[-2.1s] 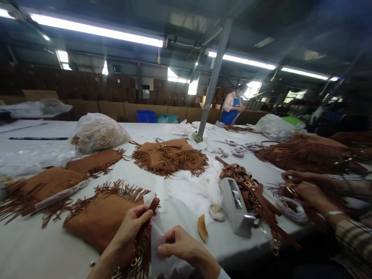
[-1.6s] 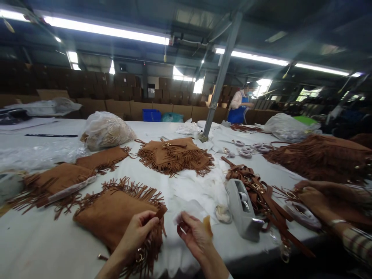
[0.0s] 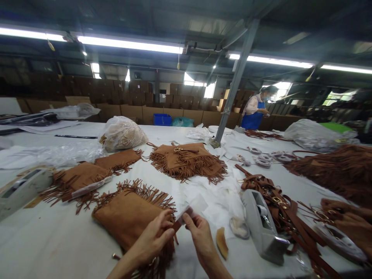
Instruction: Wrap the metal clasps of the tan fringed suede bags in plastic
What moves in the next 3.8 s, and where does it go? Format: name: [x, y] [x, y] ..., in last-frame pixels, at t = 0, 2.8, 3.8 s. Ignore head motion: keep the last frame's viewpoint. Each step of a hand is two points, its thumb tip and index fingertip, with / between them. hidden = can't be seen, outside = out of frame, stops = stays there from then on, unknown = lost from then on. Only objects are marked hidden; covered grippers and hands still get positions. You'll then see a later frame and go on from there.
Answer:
translucent plastic sleeve: [191, 211] [179, 217] [183, 219]
left hand: [171, 231]/[171, 217] [171, 235]/[172, 237] [176, 231]/[175, 240]
right hand: [182, 214]/[180, 216] [171, 228]/[170, 232] [192, 218]/[190, 226]

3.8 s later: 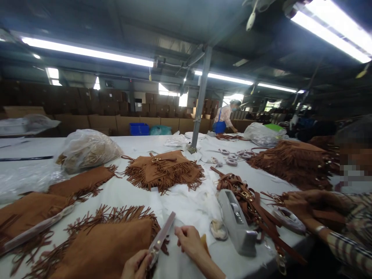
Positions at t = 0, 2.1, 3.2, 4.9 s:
translucent plastic sleeve: [162, 235] [166, 229] [163, 222] hidden
left hand: [154, 252]/[155, 262] [155, 247]/[153, 255] [155, 241]/[154, 251] unknown
right hand: [172, 231]/[171, 239] [156, 237]/[156, 245] [152, 235]/[155, 242] [244, 225]/[246, 232]

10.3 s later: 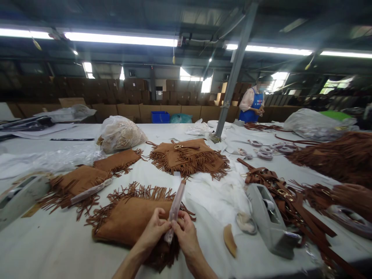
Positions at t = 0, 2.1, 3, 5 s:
tan fringed suede bag with wrist strap: [135, 220] [138, 223] [138, 227] [131, 227]
translucent plastic sleeve: [176, 208] [185, 215] [185, 216] [186, 199]
left hand: [173, 220]/[164, 215] [151, 271]/[152, 278] [186, 248]/[191, 251] [182, 231]/[183, 238]
right hand: [171, 219]/[174, 213] [175, 266]/[171, 240] [187, 242]/[187, 237] [170, 214]/[170, 203]

